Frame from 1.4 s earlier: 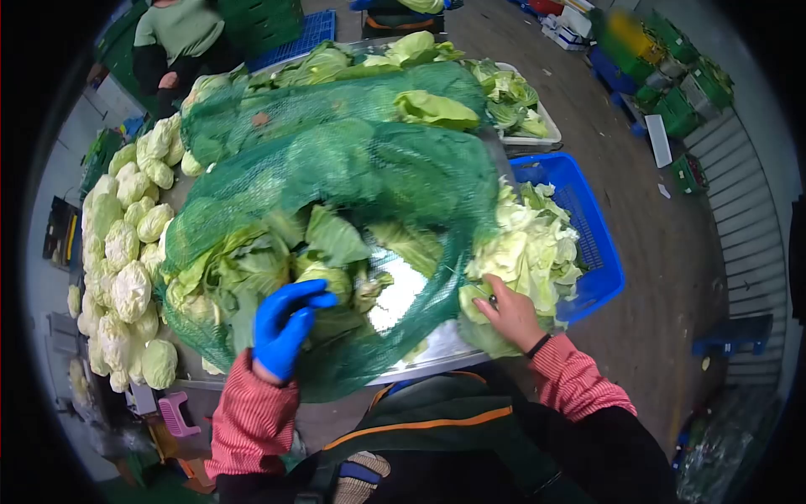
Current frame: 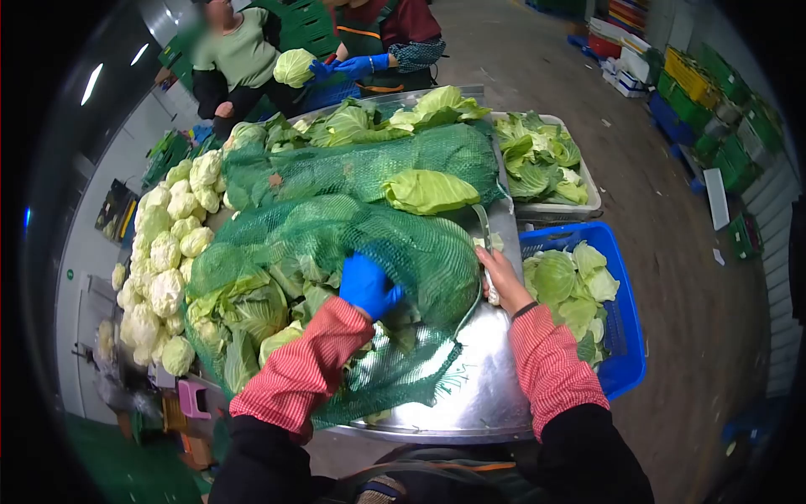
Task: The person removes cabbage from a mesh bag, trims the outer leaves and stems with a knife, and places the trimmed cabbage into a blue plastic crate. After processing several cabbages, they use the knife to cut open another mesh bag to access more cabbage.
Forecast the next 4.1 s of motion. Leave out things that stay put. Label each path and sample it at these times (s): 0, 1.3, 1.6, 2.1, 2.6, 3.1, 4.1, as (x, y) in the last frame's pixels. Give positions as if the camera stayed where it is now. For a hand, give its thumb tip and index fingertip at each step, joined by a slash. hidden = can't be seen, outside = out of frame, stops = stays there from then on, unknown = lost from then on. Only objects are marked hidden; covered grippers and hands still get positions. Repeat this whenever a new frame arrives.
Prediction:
curved knife: (486, 246) (493, 209) (495, 210) (480, 243) (498, 244) (527, 302) (535, 381)
large green cabbage: hidden (388, 280) (388, 280) (370, 320) (372, 366) (437, 407) (510, 364)
green mesh bag of cabbages: (330, 290) (324, 292) (327, 294) (318, 305) (316, 313) (335, 317) (335, 317)
left hand: (403, 281)/(399, 256) (392, 254)/(369, 234) (412, 276)/(397, 241) (384, 293)/(334, 271) (356, 358)/(328, 319) (413, 397)/(389, 342) (501, 361)/(460, 322)
right hand: (479, 249)/(474, 257) (477, 221)/(486, 221) (487, 225)/(495, 227) (471, 257)/(480, 255) (482, 261)/(491, 260) (516, 317)/(524, 304) (535, 394)/(541, 386)

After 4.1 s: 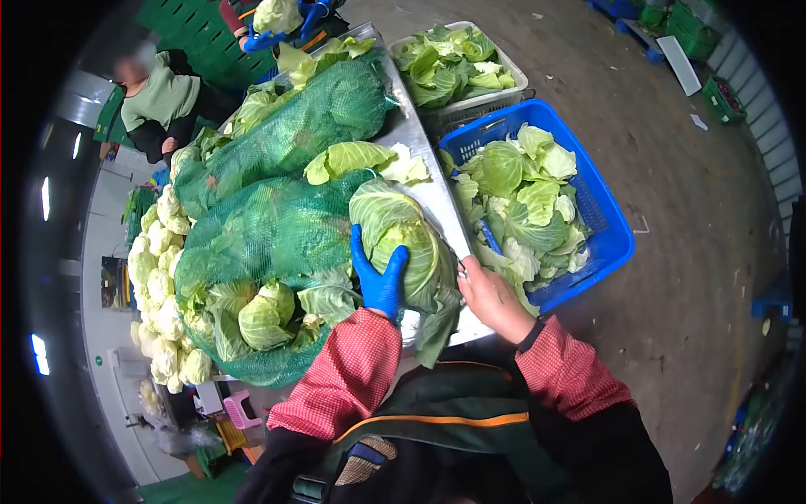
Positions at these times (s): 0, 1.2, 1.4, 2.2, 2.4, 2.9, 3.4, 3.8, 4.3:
curved knife: (458, 266) hidden hidden hidden hidden (421, 242) (436, 244) (447, 245) hidden
large green cabbage: (403, 249) (389, 245) (388, 245) (404, 263) (428, 267) (432, 262) (429, 271) (416, 252) (426, 255)
bunch of outer cabbage leaves: hidden hidden hidden hidden hidden hidden (504, 177) (488, 204) (488, 204)
left hand: (403, 251)/(359, 227) (408, 233)/(364, 197) (405, 233)/(366, 196) (395, 275)/(371, 230) (415, 285)/(403, 250) (426, 257)/(403, 232) (420, 263)/(402, 235) (405, 249)/(374, 231) (427, 273)/(386, 222)
right hand: (463, 280)/(468, 269) (445, 262)/(448, 261) (454, 273)/(457, 272) (451, 248)/(481, 208) (438, 262)/(462, 209) (452, 287)/(444, 232) (557, 158)/(570, 155) (477, 264)/(485, 263) (464, 231)/(462, 213)

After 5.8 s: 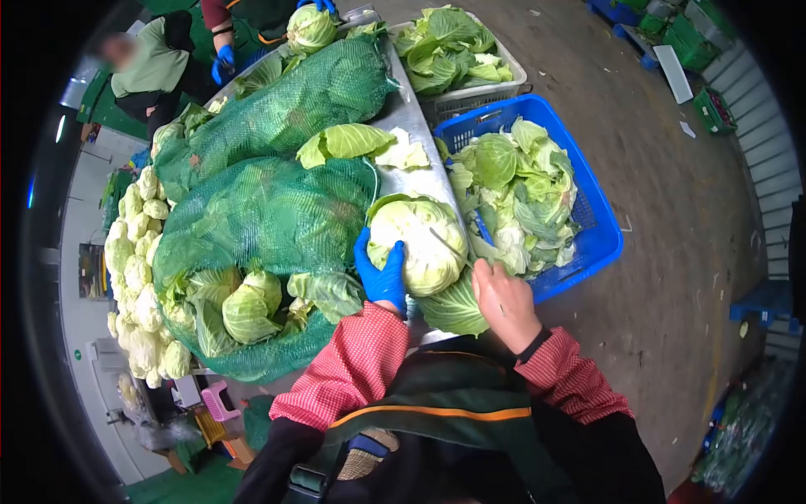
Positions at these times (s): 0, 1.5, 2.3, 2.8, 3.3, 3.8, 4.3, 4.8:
curved knife: (451, 249) (499, 194) (523, 223) (511, 236) (500, 194) (483, 235) (477, 221) (493, 210)
large green cabbage: (418, 246) (424, 221) (430, 257) (431, 258) (438, 265) (438, 265) (420, 256) (433, 260)
left hand: (399, 245)/(370, 231) (377, 265)/(365, 220) (417, 265)/(385, 238) (417, 261)/(388, 240) (417, 279)/(395, 243) (426, 263)/(405, 231) (402, 244)/(381, 236) (411, 251)/(391, 242)
right hand: (477, 277)/(486, 278) (507, 208)/(481, 205) (526, 244)/(526, 249) (512, 265)/(520, 270) (492, 217)/(504, 208) (464, 269)/(477, 247) (477, 249)/(484, 240) (484, 256)/(492, 246)

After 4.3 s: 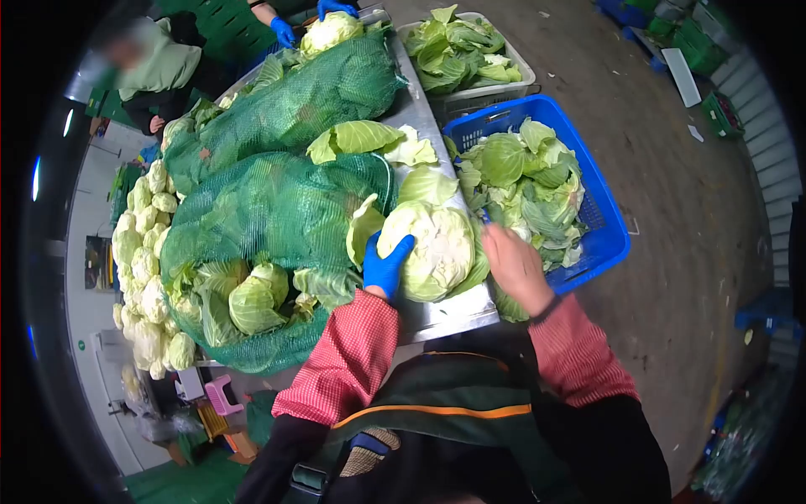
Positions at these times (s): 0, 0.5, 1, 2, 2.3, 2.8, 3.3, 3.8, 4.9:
curved knife: (484, 217) (500, 207) (513, 198) (519, 195) (521, 199) (483, 183) (453, 179) hidden hidden
large green cabbage: (427, 251) (439, 254) (424, 239) (428, 218) (423, 208) (419, 221) (427, 253) (436, 251) (413, 217)
left hand: (409, 238)/(388, 231) (417, 245)/(398, 237) (385, 241)/(411, 230) (376, 220)/(402, 205) (374, 220)/(406, 201) (365, 225)/(386, 205) (416, 252)/(389, 228) (425, 247)/(394, 247) (363, 234)/(395, 216)
right hand: (483, 244)/(490, 236) (490, 251)/(498, 241) (516, 232)/(524, 217) (489, 231)/(497, 227) (505, 230)/(507, 216) (477, 215)/(472, 195) (466, 202)/(465, 195) (504, 267)/(507, 258) (493, 209)/(507, 195)

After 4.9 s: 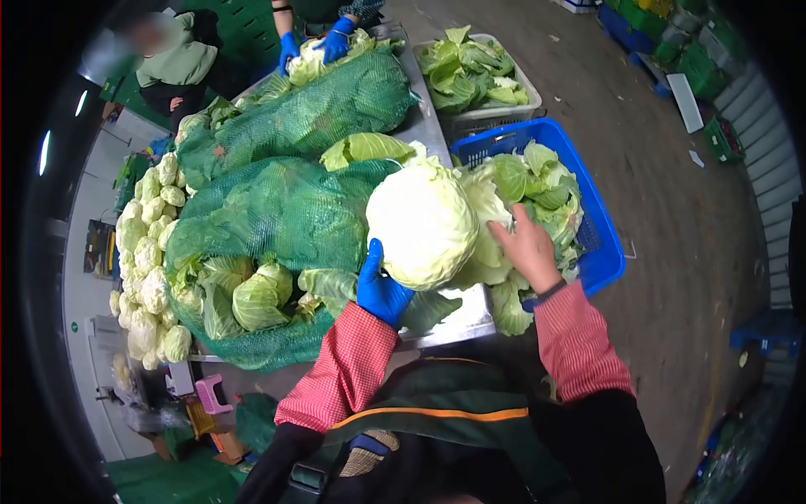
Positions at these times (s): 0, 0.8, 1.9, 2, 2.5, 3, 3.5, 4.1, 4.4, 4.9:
curved knife: hidden (511, 199) (462, 184) (471, 182) (457, 199) (472, 204) (443, 223) (528, 154) (474, 180) (542, 167)
large green cabbage: (421, 227) (412, 232) (432, 262) (434, 268) (416, 246) (422, 229) (425, 257) (471, 226) (453, 212) (513, 179)
left hand: (373, 239)/(403, 225) (373, 234)/(375, 217) (381, 248)/(421, 231) (384, 252)/(423, 236) (384, 246)/(410, 223) (375, 246)/(417, 231) (407, 239)/(437, 220) (416, 252)/(419, 252) (453, 224)/(425, 190) (443, 237)/(438, 221)
right hand: (495, 224)/(509, 212) (484, 236)/(491, 218) (462, 239)/(466, 203) (471, 234)/(480, 226) (464, 247)/(463, 221) (471, 251)/(479, 198) (461, 270)/(463, 259) (505, 185)/(507, 175) (465, 208)/(466, 202) (527, 184)/(533, 183)

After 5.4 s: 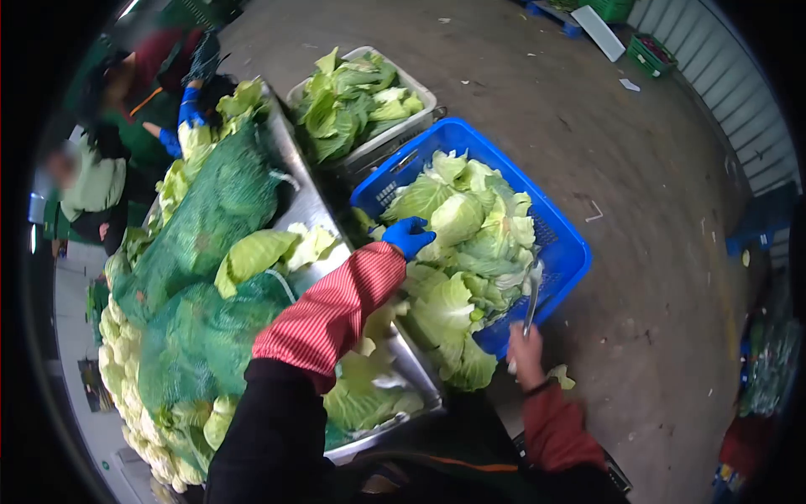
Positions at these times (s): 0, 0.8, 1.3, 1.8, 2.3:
curved knife: (531, 306) (544, 361) (587, 264) (480, 273) (406, 302)
large green cabbage: (453, 220) (479, 217) (492, 225) (362, 294) (330, 321)
left hand: (435, 236)/(424, 225) (479, 233)/(459, 206) (445, 212)/(458, 191) (314, 313)/(337, 277) (288, 343)/(311, 306)
right hand: (513, 324)/(515, 329) (527, 374)/(527, 378) (557, 302)/(573, 278) (434, 330)/(461, 289) (388, 342)/(409, 310)

